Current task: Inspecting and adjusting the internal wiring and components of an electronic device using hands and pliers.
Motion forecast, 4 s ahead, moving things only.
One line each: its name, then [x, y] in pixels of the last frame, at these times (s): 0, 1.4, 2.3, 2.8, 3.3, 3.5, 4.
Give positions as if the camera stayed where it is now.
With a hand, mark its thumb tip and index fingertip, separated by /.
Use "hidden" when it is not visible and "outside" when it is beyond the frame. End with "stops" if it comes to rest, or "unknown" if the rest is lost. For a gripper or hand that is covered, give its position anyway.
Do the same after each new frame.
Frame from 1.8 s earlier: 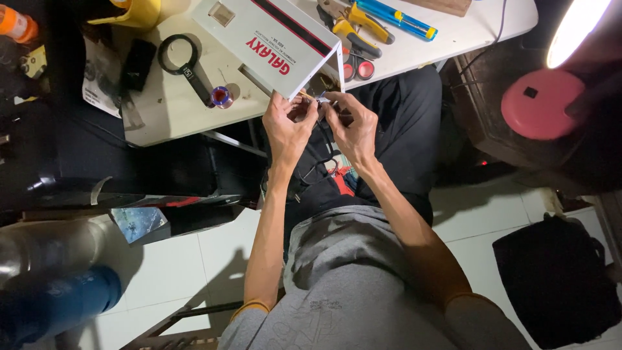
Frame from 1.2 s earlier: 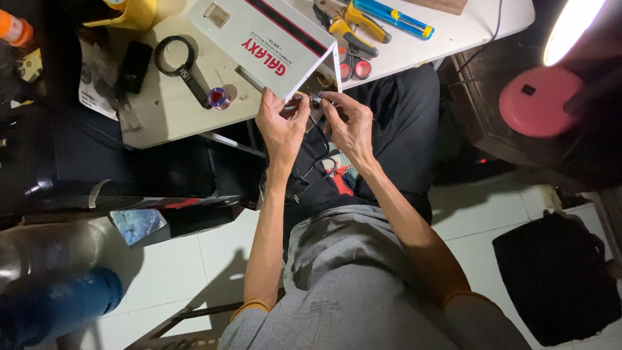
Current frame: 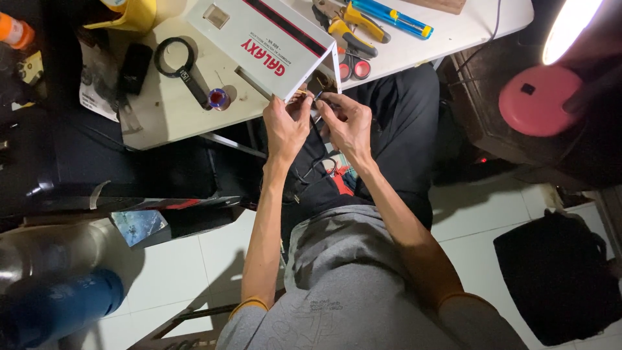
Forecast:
left hand: [308, 96]/[299, 90] [305, 91]/[290, 84] [307, 94]/[290, 85] [309, 97]/[292, 91] [310, 94]/[294, 89] [304, 93]/[293, 88] [317, 112]/[296, 99]
right hand: [320, 107]/[320, 97] [321, 100]/[321, 100] [314, 99]/[319, 95] [333, 107]/[332, 101] [323, 110]/[322, 94] [325, 113]/[325, 98] [326, 119]/[324, 104]

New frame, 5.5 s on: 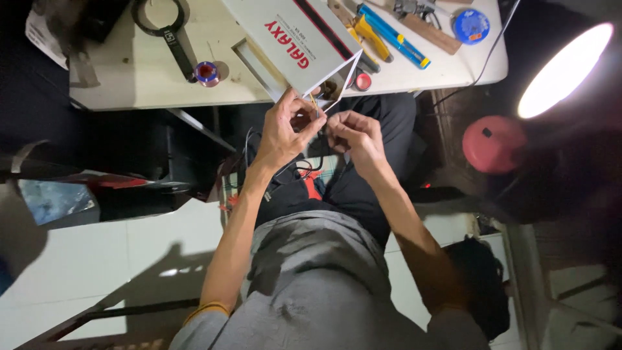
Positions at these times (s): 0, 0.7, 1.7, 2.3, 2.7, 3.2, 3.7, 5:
red-handled scissors: [361, 78] [361, 78] [374, 79] [404, 148] [383, 175] [386, 179] [345, 150] [329, 147]
black power cord with wire ends: [317, 146] [316, 133] [319, 141] [320, 145] [323, 148] [325, 147] [322, 146] [318, 142]
left hand: [324, 121]/[317, 98] [319, 116]/[317, 121] [324, 120]/[323, 118] [322, 119]/[321, 119] [328, 117]/[328, 119] [331, 119]/[332, 110] [327, 117]/[325, 108] [326, 116]/[314, 105]
right hand: [330, 123]/[328, 129] [362, 92]/[360, 96] [379, 91]/[384, 76] [410, 147]/[414, 141] [389, 181]/[392, 170] [388, 193]/[391, 171] [342, 165]/[346, 144] [318, 160]/[320, 135]

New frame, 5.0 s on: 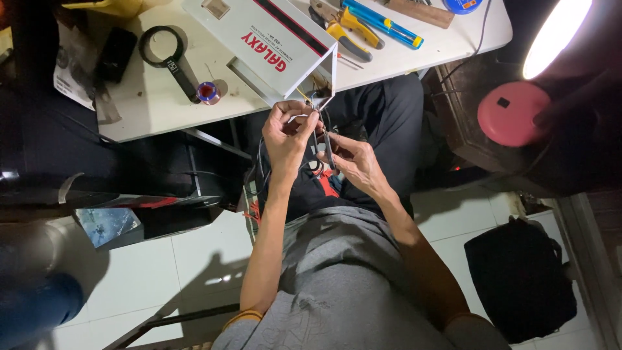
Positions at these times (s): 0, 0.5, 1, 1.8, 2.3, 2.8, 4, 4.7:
red-handled scissors: [328, 144] [325, 144] [326, 139] [325, 137] [324, 134] [323, 133] stops
left hand: [319, 114]/[306, 105] [319, 118]/[300, 115] [318, 119]/[296, 118] [319, 120]/[293, 119] [318, 121]/[295, 120] [320, 119]/[293, 117] [317, 115]/[290, 116] [316, 113]/[288, 114]

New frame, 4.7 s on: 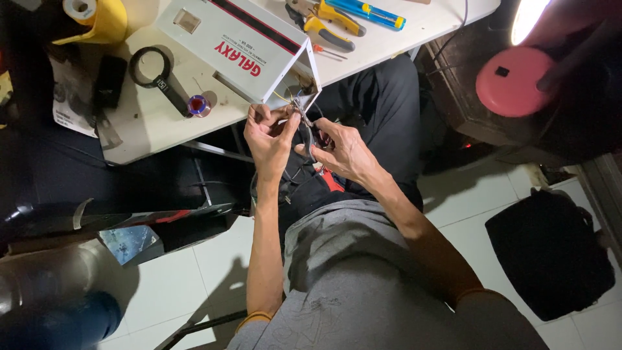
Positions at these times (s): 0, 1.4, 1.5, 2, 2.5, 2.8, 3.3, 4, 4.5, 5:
red-handled scissors: [307, 129] [327, 123] [345, 110] [341, 42] [336, 41] [341, 38] stops
left hand: [301, 112]/[274, 117] [297, 110]/[273, 117] [297, 109]/[272, 116] [289, 112]/[269, 117] [290, 111]/[268, 113] [288, 118]/[263, 115] [297, 111]/[270, 115] [303, 104]/[280, 107] [288, 109]/[259, 113] [291, 110]/[263, 113]
right hand: [306, 148]/[315, 137] [324, 148]/[326, 121] [336, 120]/[344, 108] [358, 44]/[351, 42] [340, 47]/[341, 41] [319, 103]/[316, 97] [297, 115]/[299, 110] [310, 103]/[314, 103] [351, 101]/[355, 106] [302, 116]/[291, 111]

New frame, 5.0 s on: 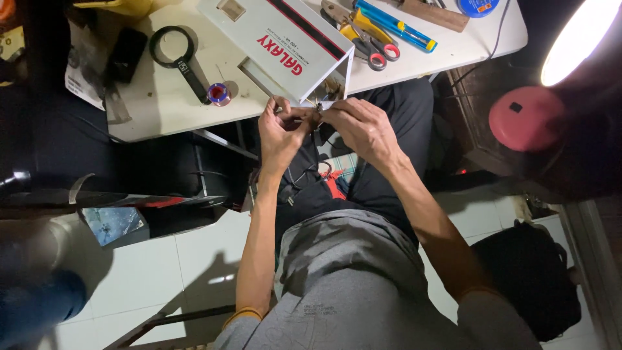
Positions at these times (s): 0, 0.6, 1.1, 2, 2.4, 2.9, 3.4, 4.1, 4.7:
black power cord with wire ends: [314, 144] [316, 144] [288, 155] [330, 144] [330, 144] [327, 144] [321, 139] stops
left hand: [319, 112]/[291, 111] [320, 113]/[295, 112] [301, 113]/[275, 113] [333, 111]/[311, 101] [334, 109]/[311, 100] [336, 111]/[314, 104] [335, 107]/[306, 99] [323, 111]/[301, 104] [323, 107]/[301, 102]
right hand: [332, 120]/[321, 113] [328, 115]/[324, 113] [419, 165]/[417, 157] [615, 120]/outside [614, 118]/outside [598, 145]/outside [529, 133]/[558, 125] [340, 113]/[333, 108] [332, 117]/[327, 111]

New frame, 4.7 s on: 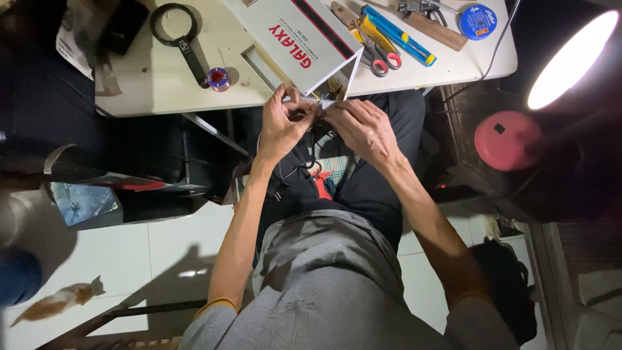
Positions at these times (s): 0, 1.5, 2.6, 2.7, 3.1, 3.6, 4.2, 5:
left hand: [320, 107]/[298, 99] [323, 104]/[294, 99] [322, 96]/[306, 78] [323, 95]/[307, 78] [313, 98]/[299, 84] [315, 97]/[299, 76] [317, 97]/[298, 86] [316, 99]/[299, 84]
right hand: [328, 118]/[324, 111] [334, 112]/[332, 115] [331, 109]/[332, 97] [331, 109]/[332, 99] [331, 108]/[334, 105] [327, 106]/[330, 104] [324, 107]/[326, 107] [322, 103]/[321, 97]

